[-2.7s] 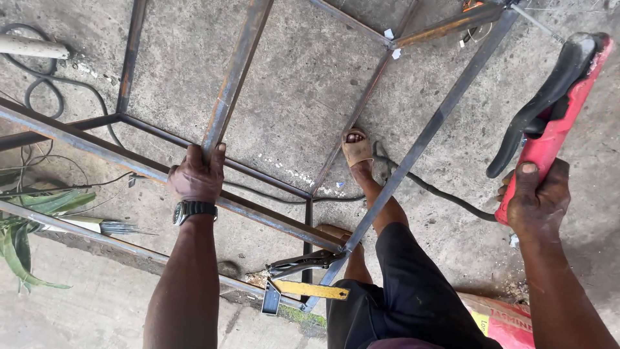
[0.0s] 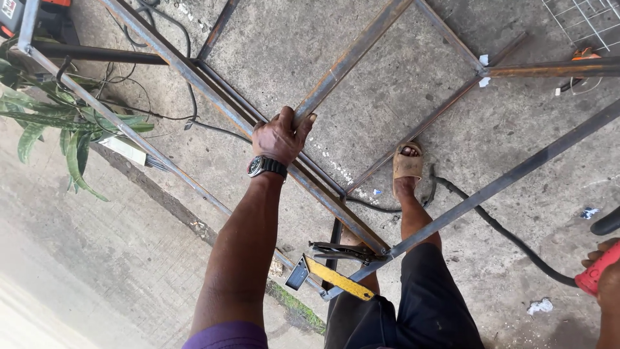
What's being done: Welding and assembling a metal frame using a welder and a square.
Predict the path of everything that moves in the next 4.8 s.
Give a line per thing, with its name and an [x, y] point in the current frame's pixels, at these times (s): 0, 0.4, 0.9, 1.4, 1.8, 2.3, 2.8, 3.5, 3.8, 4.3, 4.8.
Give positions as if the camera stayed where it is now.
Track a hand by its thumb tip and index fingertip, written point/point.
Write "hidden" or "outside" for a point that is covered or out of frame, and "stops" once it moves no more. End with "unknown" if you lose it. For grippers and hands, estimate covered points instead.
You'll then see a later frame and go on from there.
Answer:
red and black welding electrode holder: hidden hidden hidden [609, 240] outside outside [609, 19] [598, 22] [600, 20] [598, 21] [595, 24]
rusty steel angle crossbar: [354, 56] [353, 56] [355, 55] [356, 49] [364, 46] [370, 49] [370, 52] [370, 52] [370, 52] [367, 55] [367, 56]
left hand: [313, 119]/[290, 125] [314, 119]/[291, 125] [313, 120]/[292, 125] [311, 117]/[288, 123] [308, 126]/[286, 134] stops

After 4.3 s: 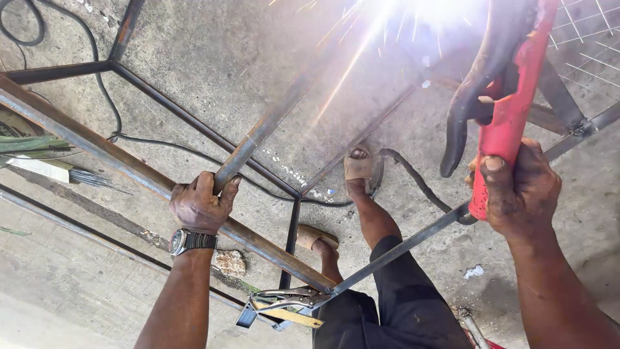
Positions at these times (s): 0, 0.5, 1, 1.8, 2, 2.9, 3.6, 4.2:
red and black welding electrode holder: [508, 102] [505, 103] [523, 100] [505, 100] [503, 100] [502, 101] [535, 238] [513, 231]
rusty steel angle crossbar: [294, 91] [294, 92] [295, 92] [295, 92] [295, 92] [296, 93] [268, 113] [240, 142]
left hand: [238, 180]/[212, 189] [237, 180]/[213, 188] [237, 180]/[213, 189] [237, 180]/[213, 191] [237, 180]/[214, 190] [237, 181]/[212, 190] [234, 177]/[212, 184] [237, 163]/[213, 171]
right hand: [492, 156]/[488, 152] [491, 154]/[486, 154] [498, 159]/[498, 156] [489, 154]/[490, 153] [487, 154]/[489, 153] [488, 152]/[488, 151] [542, 232]/[509, 232] [512, 234]/[533, 220]

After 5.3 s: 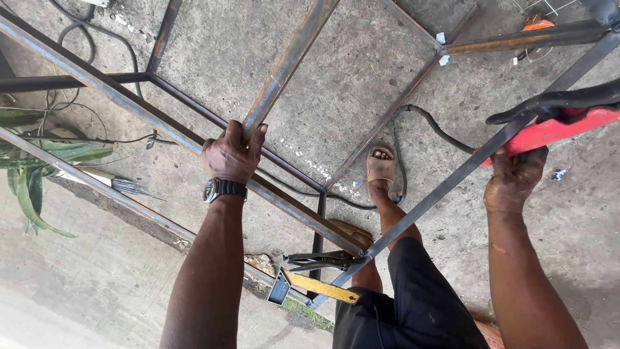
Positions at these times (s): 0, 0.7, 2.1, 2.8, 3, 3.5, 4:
red and black welding electrode holder: [567, 124] [496, 155] stops
rusty steel angle crossbar: [289, 62] [263, 104] [235, 150] [235, 148] [235, 149] [241, 143] [241, 150]
left hand: [264, 129]/[240, 141] [262, 128]/[244, 136] [238, 144]/[232, 145] [239, 143]/[238, 145] [239, 146]/[237, 148] [235, 155]/[234, 152] [233, 154]/[230, 153]
right hand: [499, 145]/[527, 127] [375, 192]/[378, 178] [239, 152]/[244, 150] [236, 153]/[245, 153] [235, 155]/[242, 152] [264, 157]/[266, 146] [415, 258]/[416, 251]

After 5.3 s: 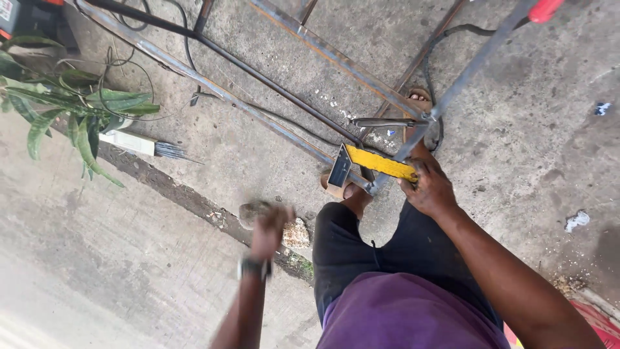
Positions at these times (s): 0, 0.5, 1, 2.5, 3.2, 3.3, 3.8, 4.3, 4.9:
yellow try square with black handle: [370, 163] [357, 184] [447, 176] [365, 181] [477, 111] [496, 99] [348, 10] [337, 5] [334, 5]
rusty steel angle crossbar: [309, 11] [309, 11] [309, 11] [309, 11] [309, 11] [309, 11] outside stops
right hand: [399, 180]/[407, 160] [397, 194]/[399, 186] [498, 167]/[491, 165] [352, 225]/[353, 211] unknown

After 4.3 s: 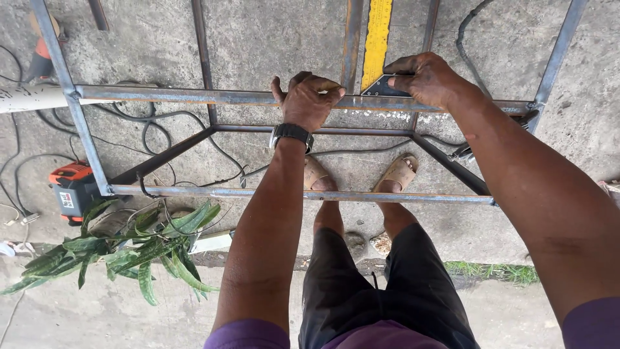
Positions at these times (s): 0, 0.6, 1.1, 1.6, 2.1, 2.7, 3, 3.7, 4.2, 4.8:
yellow try square with black handle: [377, 56] [371, 56] [372, 56] [374, 50] [329, 35] [276, 62] [273, 62] [282, 55] [402, 47] [377, 56]
rusty steel angle crossbar: [353, 44] [352, 44] [352, 45] [353, 38] [353, 33] [359, 16] [361, 15] [359, 16] [354, 48] [355, 45]
right hand: [391, 83]/[384, 71] [384, 83]/[378, 72] [385, 83]/[379, 72] [385, 84]/[380, 72] [364, 50]/[349, 40] [337, 71]/[334, 71] [330, 73]/[334, 70] [339, 80]/[336, 71] [406, 70]/[404, 60] [390, 84]/[386, 72]

